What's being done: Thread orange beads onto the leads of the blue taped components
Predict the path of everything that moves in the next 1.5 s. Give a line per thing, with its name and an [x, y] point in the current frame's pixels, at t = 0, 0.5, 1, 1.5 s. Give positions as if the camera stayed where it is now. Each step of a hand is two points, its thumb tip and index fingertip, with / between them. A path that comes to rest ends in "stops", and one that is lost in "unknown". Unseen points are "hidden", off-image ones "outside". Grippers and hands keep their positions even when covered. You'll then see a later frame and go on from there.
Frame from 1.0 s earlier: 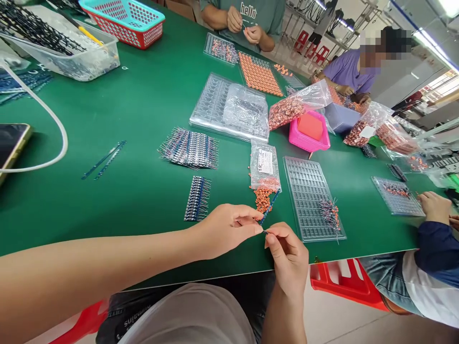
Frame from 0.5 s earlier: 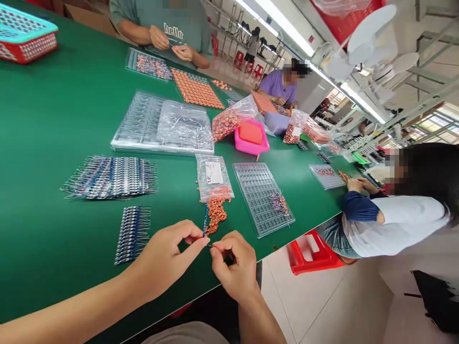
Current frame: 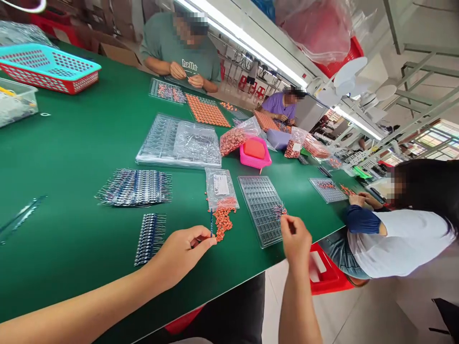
thin blue tape strip: [212, 223] [211, 223] [125, 231] outside
left hand: [218, 237]/[209, 251] [214, 239]/[214, 233] [95, 233]/[94, 227] [33, 305]/[50, 280]
right hand: [282, 217]/[279, 219] [229, 246]/[226, 242] [230, 250]/[227, 245] [230, 253]/[226, 247]

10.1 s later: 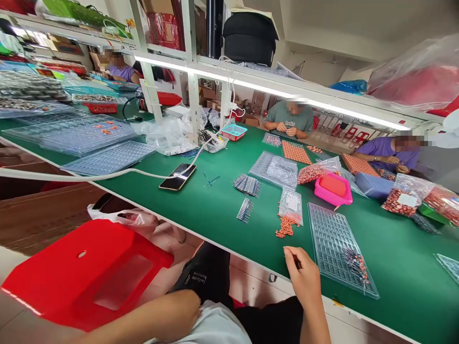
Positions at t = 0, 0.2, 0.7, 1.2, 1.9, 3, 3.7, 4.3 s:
strip of blue taped components: [245, 210] [245, 210] [245, 210] [244, 211] [265, 240] [259, 228] stops
right hand: [286, 251]/[283, 253] [287, 250]/[284, 253] [275, 235]/[273, 238] [273, 239]/[271, 237] [287, 235]/[281, 228] [273, 221]/[269, 229] [289, 239]/[285, 238] [283, 244]/[279, 240]

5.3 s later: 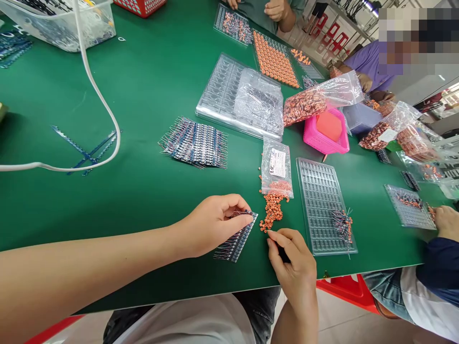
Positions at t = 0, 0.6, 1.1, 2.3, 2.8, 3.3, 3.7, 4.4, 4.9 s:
strip of blue taped components: [236, 238] [235, 241] [246, 259] [250, 260] [247, 256] [243, 261] [247, 260] [248, 260] [246, 266]
small orange bead: hidden [266, 229] [272, 237] [270, 239] [267, 237] [268, 242] [270, 245] stops
left hand: [256, 219]/[250, 222] [256, 221]/[251, 224] [260, 253]/[263, 253] [268, 252]/[260, 250] [266, 244]/[257, 243] [264, 244]/[257, 246] [262, 249]/[261, 254] [264, 249]/[262, 253] [265, 252]/[261, 254]
right hand: [273, 241]/[267, 233] [269, 234]/[264, 231] [274, 243]/[271, 245] [272, 245]/[270, 241] [269, 246]/[268, 239] [269, 247]/[268, 245] stops

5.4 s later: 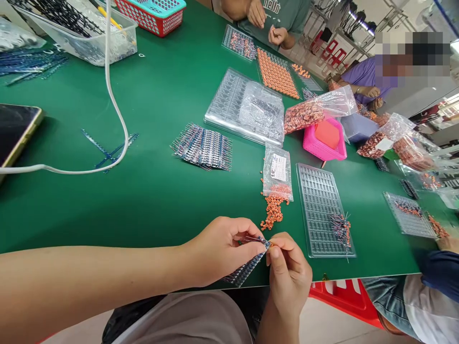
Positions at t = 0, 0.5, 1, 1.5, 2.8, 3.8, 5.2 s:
strip of blue taped components: [246, 264] [246, 264] [246, 268] [247, 271] [249, 269] [251, 264] [241, 256]
small orange bead: [271, 246] [271, 245] [269, 252] [268, 257] [266, 258] [271, 255] [340, 217]
single leaded component: [265, 243] [265, 242] [266, 251] [265, 256] [264, 257] [266, 253] [336, 217]
left hand: [266, 249]/[263, 249] [266, 250]/[263, 251] [266, 250]/[260, 261] [264, 253]/[258, 269] [260, 253]/[257, 270] [263, 257]/[258, 266] [265, 243]/[254, 246]
right hand: [272, 247]/[269, 247] [272, 247]/[270, 246] [270, 254]/[265, 253] [267, 258]/[265, 256] [266, 259]/[265, 256] [274, 258]/[271, 257] [347, 221]/[341, 217]

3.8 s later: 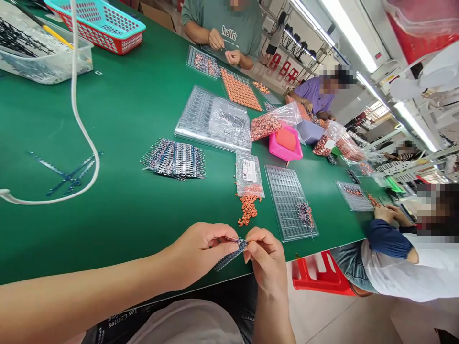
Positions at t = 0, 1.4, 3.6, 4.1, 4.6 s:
strip of blue taped components: [230, 254] [221, 250] hidden hidden [226, 243]
small orange bead: [247, 244] [303, 205] hidden hidden hidden
single leaded component: [242, 243] [301, 205] hidden hidden hidden
left hand: [240, 245]/[237, 255] [240, 234]/[232, 240] unknown
right hand: [249, 244]/[248, 245] [308, 207]/[305, 205] unknown

